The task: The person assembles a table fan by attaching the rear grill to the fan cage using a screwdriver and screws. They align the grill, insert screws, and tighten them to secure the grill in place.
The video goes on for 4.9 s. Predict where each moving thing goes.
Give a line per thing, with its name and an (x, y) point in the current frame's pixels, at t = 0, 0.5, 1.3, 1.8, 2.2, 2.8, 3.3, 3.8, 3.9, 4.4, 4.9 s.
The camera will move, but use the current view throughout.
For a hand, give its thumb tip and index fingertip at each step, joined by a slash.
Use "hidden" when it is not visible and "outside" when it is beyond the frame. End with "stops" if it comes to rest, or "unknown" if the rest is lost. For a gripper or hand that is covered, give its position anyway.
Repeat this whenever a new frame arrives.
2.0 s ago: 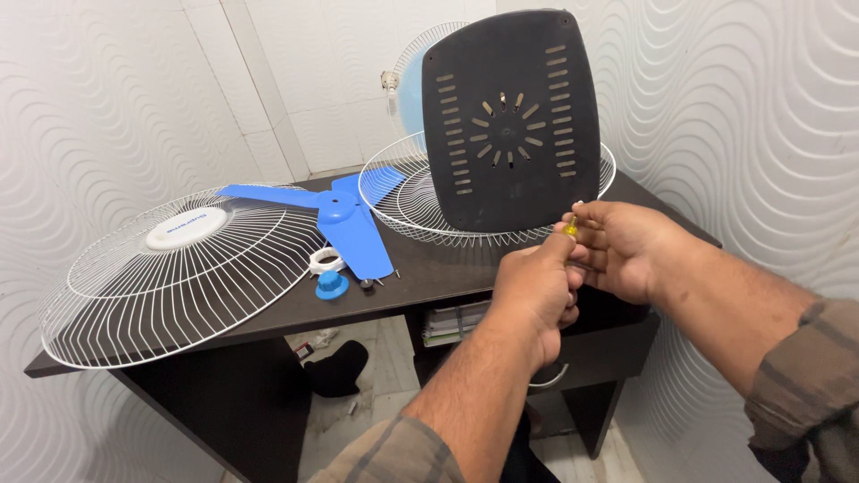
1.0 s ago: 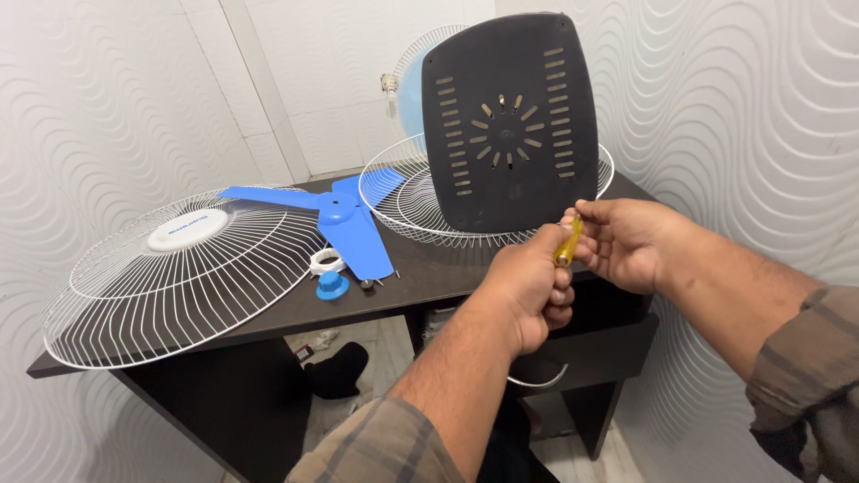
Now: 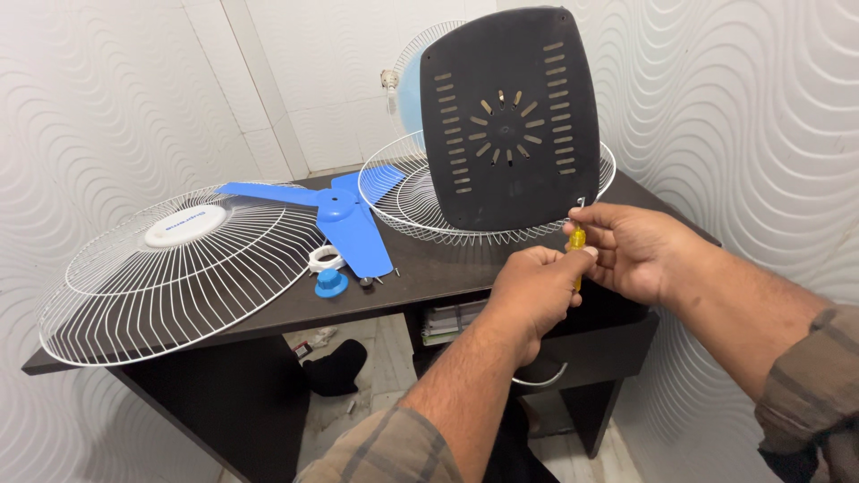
yellow-handled screwdriver: (577, 240) (548, 232) (458, 238) (456, 235) (458, 240) (575, 239) (569, 241) (570, 225) (572, 224) (566, 242) (576, 225)
left hand: (592, 250)/(580, 278) (543, 254)/(559, 267) (473, 245)/(448, 214) (470, 243)/(456, 213) (470, 252)/(447, 222) (586, 252)/(593, 275) (579, 250)/(582, 275) (572, 230)/(558, 251) (572, 227)/(559, 253) (561, 227)/(575, 240) (579, 223)/(553, 249)
right hand: (577, 212)/(576, 220) (590, 206)/(587, 223) (590, 208)/(593, 202) (592, 207)/(601, 203) (589, 230)/(626, 202) (595, 198)/(580, 217) (592, 207)/(577, 212) (586, 205)/(571, 206) (585, 204)/(571, 207) (588, 204)/(574, 207) (591, 203)/(581, 206)

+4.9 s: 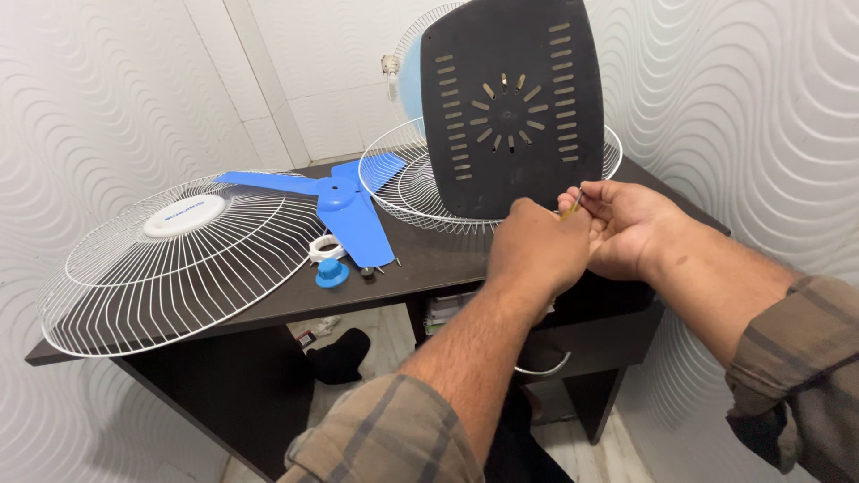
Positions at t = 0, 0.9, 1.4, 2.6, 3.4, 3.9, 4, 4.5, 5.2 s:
yellow-handled screwdriver: (572, 211) (477, 205) (427, 219) (435, 213) stops
left hand: (575, 208)/(549, 235) (480, 207)/(500, 231) (455, 217)/(453, 207) (458, 215)/(449, 206) stops
right hand: (588, 189)/(577, 192) (584, 183)/(582, 191) (587, 184)/(597, 198) (585, 187)/(593, 186) (591, 189)/(591, 183) (583, 187)/(600, 191) (583, 191)/(604, 179) (588, 186)/(595, 185) (588, 187)/(590, 179)

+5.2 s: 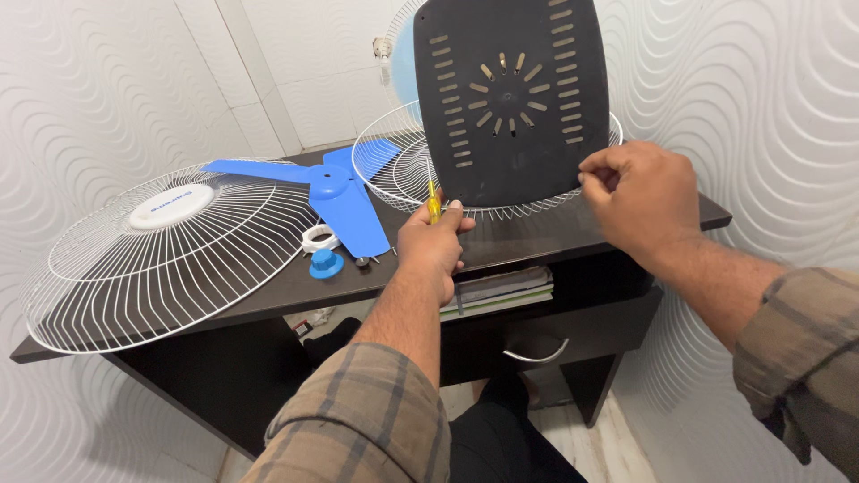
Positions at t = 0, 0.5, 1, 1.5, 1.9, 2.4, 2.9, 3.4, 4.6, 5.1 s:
yellow-handled screwdriver: (434, 205) (433, 206) (433, 207) (432, 207) (415, 217) (528, 243) (536, 237) (538, 235) (489, 273) (488, 287)
small silver screw: hidden hidden hidden (613, 177) (602, 199) (559, 199) (561, 197) (564, 197) (505, 212) (500, 216)
left hand: (458, 208)/(445, 197) (457, 207)/(443, 195) (456, 210)/(443, 197) (455, 208)/(446, 196) (440, 210)/(431, 199) (527, 253)/(533, 263) (535, 241)/(541, 253) (537, 240)/(546, 257) (505, 213)/(517, 234) (494, 216)/(505, 239)
right hand: (586, 177)/(587, 169) (585, 173)/(590, 172) (589, 179)/(591, 176) (616, 176)/(616, 175) (605, 201)/(598, 199) (567, 194)/(558, 200) (570, 190)/(554, 193) (568, 190)/(553, 200) (519, 213)/(504, 223) (508, 211)/(501, 223)

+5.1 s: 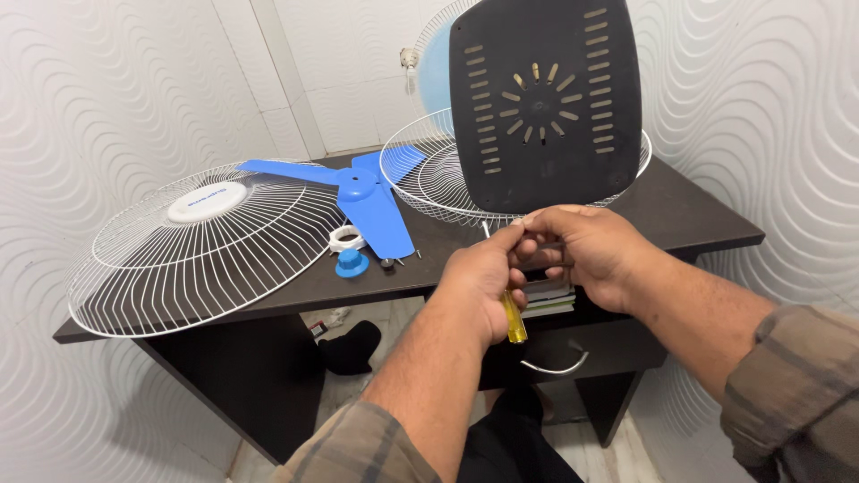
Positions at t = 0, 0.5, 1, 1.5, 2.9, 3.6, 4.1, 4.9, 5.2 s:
yellow-handled screwdriver: (506, 293) (506, 264) (673, 191) (678, 191) (672, 191) (588, 247) (495, 271) (497, 256) (496, 256)
small silver screw: (521, 221) (489, 206) (486, 205) (484, 205) (483, 201) (489, 204) stops
left hand: (515, 222)/(525, 245) (490, 205)/(496, 214) (481, 214)/(476, 211) (489, 210)/(485, 208) (486, 208)/(485, 215) (493, 232)/(503, 238) (490, 218)/(499, 222) (492, 223)/(499, 222) (492, 226)/(497, 224)
right hand: (529, 217)/(522, 229) (504, 273)/(502, 288) (646, 182)/(644, 203) (667, 173)/(646, 205) (660, 175)/(639, 208) (591, 259)/(573, 288) (490, 278)/(484, 296) (501, 263)/(495, 288) (504, 259)/(495, 282)

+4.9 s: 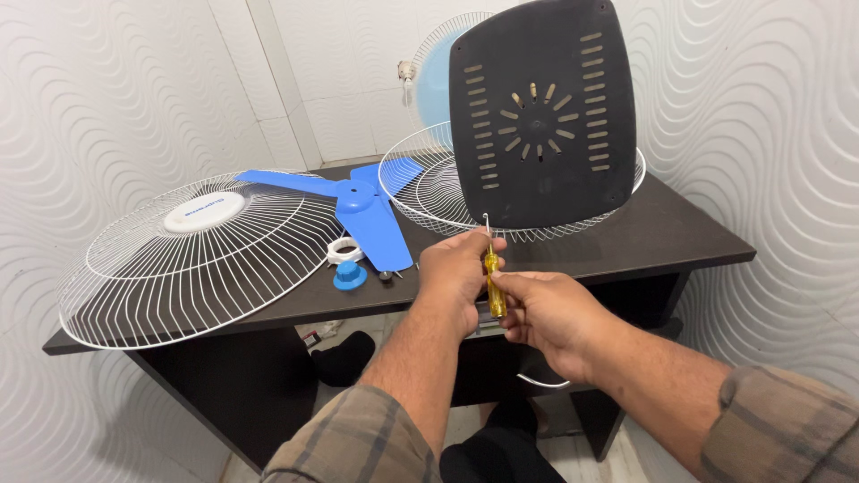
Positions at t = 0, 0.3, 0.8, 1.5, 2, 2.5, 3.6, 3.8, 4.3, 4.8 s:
yellow-handled screwdriver: (491, 267) (490, 267) (487, 262) (486, 256) (488, 256) (487, 251) stops
left hand: (487, 235)/(494, 234) (487, 237)/(492, 236) (490, 235)/(490, 230) (485, 227)/(494, 241) (485, 227)/(489, 242) (489, 224)/(494, 238) (482, 225)/(492, 245) (481, 226)/(487, 243) (481, 219)/(490, 243) (455, 239)/(454, 210)
right hand: (496, 274)/(489, 299) (498, 271)/(489, 293) (490, 266)/(480, 283) (500, 253)/(479, 265) (492, 257)/(478, 272) (495, 240)/(477, 257) (501, 257)/(470, 268) (496, 255)/(475, 269) (488, 248)/(479, 259) (496, 248)/(474, 252)

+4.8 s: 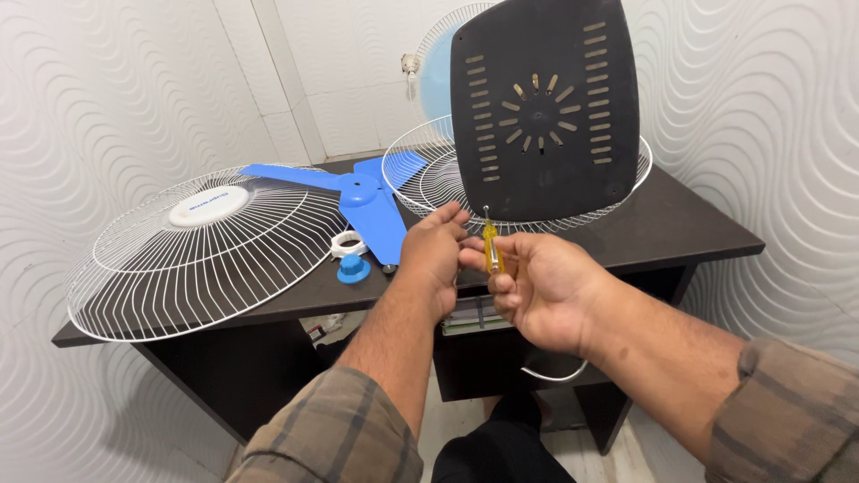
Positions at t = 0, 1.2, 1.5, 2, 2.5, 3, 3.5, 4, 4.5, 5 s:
yellow-handled screwdriver: (491, 241) (502, 245) (499, 245) (490, 255) (505, 244) (509, 245) (511, 247) (512, 242) (509, 245) (508, 237)
left hand: (460, 232)/(458, 204) (476, 234)/(481, 185) (477, 231)/(483, 187) (474, 219)/(476, 191) (479, 226)/(472, 188) (481, 229)/(479, 186) (481, 229)/(472, 189) (480, 232)/(478, 188) (480, 232)/(473, 189) (483, 230)/(487, 186)
right hand: (500, 241)/(478, 245) (500, 233)/(482, 252) (501, 234)/(483, 250) (483, 238)/(482, 259) (489, 233)/(506, 249) (496, 239)/(503, 242) (497, 237)/(505, 240) (497, 234)/(502, 236) (497, 231)/(500, 244) (506, 218)/(501, 232)

